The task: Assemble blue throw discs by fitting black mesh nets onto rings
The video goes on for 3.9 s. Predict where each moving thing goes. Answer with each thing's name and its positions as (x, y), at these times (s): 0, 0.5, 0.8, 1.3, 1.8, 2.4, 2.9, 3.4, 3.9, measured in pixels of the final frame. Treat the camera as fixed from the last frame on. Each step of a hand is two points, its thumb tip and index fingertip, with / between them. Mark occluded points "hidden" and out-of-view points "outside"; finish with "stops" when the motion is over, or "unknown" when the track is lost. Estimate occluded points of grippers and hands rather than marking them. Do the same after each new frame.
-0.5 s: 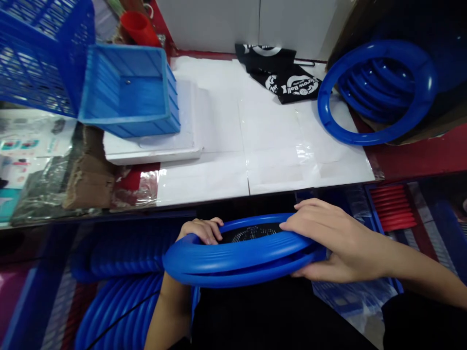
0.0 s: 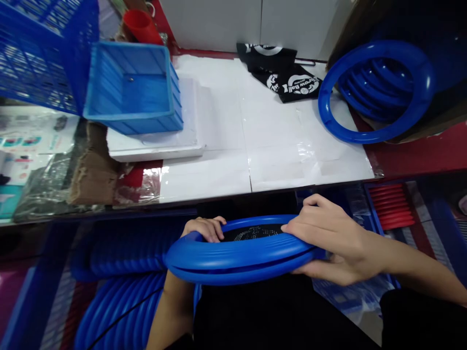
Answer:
blue throw disc with black mesh: (247, 250) (245, 259) (245, 261) (247, 258) (249, 238) (249, 237) (261, 239) (273, 224) (273, 223)
left hand: (198, 249)/(209, 243) (192, 248)/(206, 250) (192, 247)/(202, 251) (202, 250)/(210, 250) (225, 251)/(228, 244) (232, 255)/(240, 227) (192, 257)/(197, 235) (268, 236)/(273, 214) (248, 238)/(251, 215)
right hand: (292, 270)/(284, 239) (284, 296)/(276, 257) (291, 320)/(260, 252) (279, 303)/(270, 265) (271, 270)/(262, 238) (271, 252)/(265, 234) (309, 232)/(293, 213) (282, 229)/(277, 212) (296, 232)/(293, 214)

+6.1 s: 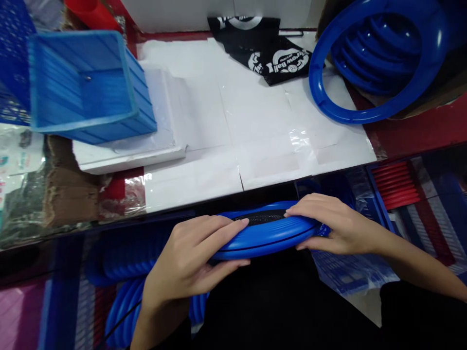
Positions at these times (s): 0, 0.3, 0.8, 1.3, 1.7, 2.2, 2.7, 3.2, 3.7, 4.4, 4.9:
blue throw disc with black mesh: (266, 230) (259, 225) (261, 223) (269, 234) (267, 228) (269, 226) (266, 228) (252, 230) (256, 217) (276, 173) (288, 172)
left hand: (246, 259)/(251, 221) (245, 243)/(248, 221) (231, 249)/(231, 212) (253, 264)/(255, 233) (254, 241)/(252, 223) (242, 249)/(242, 218) (253, 242)/(253, 221) (240, 259)/(234, 222) (200, 210)/(204, 194) (318, 247)/(306, 208) (294, 244)/(309, 236)
right hand: (296, 248)/(282, 217) (296, 227)/(284, 215) (313, 226)/(300, 201) (302, 261)/(288, 230) (291, 238)/(285, 217) (318, 227)/(303, 201) (286, 240)/(277, 212) (296, 235)/(282, 210) (297, 189)/(288, 172) (345, 146)/(314, 149) (383, 144)/(350, 149)

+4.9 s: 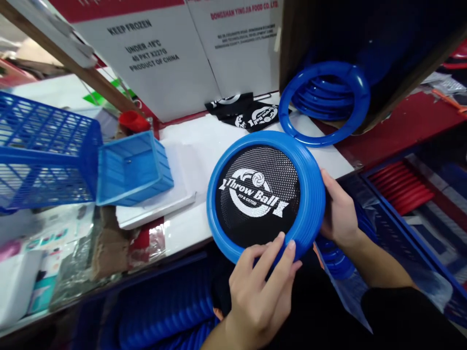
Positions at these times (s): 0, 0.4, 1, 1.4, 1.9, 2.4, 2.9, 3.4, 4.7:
blue throw disc with black mesh: (266, 197) (266, 195) (242, 204) (240, 206) (227, 208) (226, 200) (226, 200) (237, 209) (235, 226)
left hand: (286, 257)/(291, 245) (271, 248)/(271, 231) (234, 232)/(224, 211) (224, 243)/(209, 209) (240, 239)/(248, 216) (214, 232)/(208, 210) (189, 233)/(163, 201) (213, 254)/(195, 208) (250, 270)/(242, 235)
right hand: (320, 165)/(305, 172) (324, 154)/(308, 160) (294, 225)/(284, 185) (281, 221)/(261, 196) (258, 232)/(236, 213) (259, 209)/(241, 176) (274, 202)/(261, 174) (283, 214)/(265, 184) (263, 251)/(252, 238)

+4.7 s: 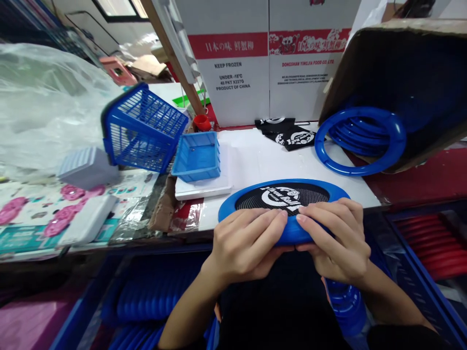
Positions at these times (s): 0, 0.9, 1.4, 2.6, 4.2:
blue throw disc with black mesh: (283, 209) (268, 166) (268, 162) (280, 182) (289, 242)
left hand: (291, 242)/(288, 217) (211, 159)/(214, 173) (248, 142)/(228, 156) (220, 170)/(228, 193) (252, 245)/(255, 232)
right hand: (301, 234)/(294, 222) (323, 169)/(320, 173) (325, 151)/(309, 157) (343, 168)/(325, 177) (322, 239)/(322, 235)

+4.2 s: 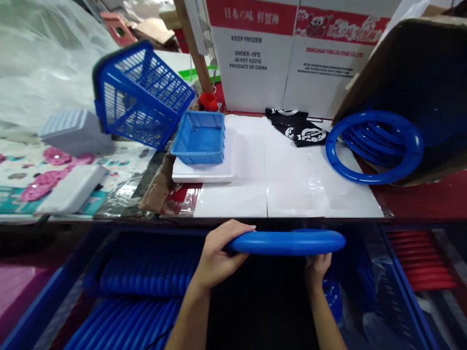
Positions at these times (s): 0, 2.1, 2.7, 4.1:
blue throw disc with black mesh: (286, 242) (130, 335) outside (51, 336)
right hand: (318, 243)/(319, 238) (152, 269)/(156, 251) (196, 246)/(188, 247) (216, 229)/(209, 231)

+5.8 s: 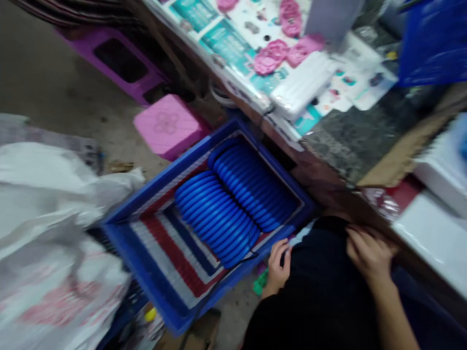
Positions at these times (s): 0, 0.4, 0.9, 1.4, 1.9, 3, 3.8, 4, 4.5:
blue plastic ring: hidden hidden hidden (363, 321) outside outside outside outside outside
left hand: (281, 246)/(283, 244) (308, 219)/(303, 218) unknown
right hand: (346, 233)/(339, 227) (396, 301)/(383, 296) unknown

